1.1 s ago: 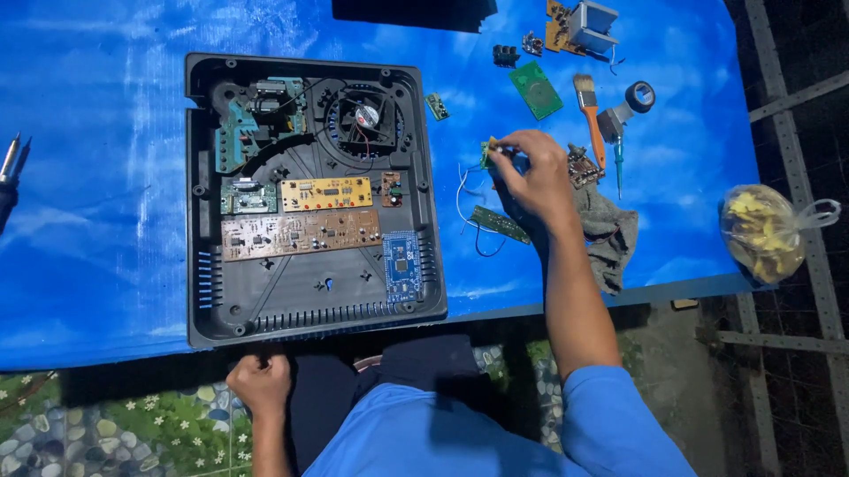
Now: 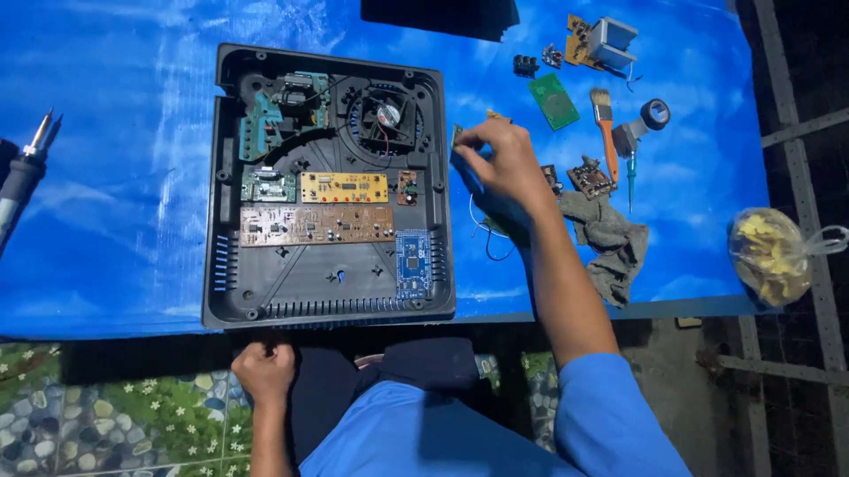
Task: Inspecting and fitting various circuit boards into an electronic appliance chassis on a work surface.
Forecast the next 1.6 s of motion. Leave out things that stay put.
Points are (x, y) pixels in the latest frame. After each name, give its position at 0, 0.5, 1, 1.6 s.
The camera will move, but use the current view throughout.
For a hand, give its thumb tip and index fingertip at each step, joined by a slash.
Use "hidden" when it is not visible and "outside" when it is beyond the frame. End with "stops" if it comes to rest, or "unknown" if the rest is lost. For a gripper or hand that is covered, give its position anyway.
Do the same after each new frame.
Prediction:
small green circuit board: (456, 136) (408, 220) stops
right hand: (462, 152)/(459, 142) (426, 231)/(421, 225) (425, 229)/(416, 218) (417, 218)/(422, 214)

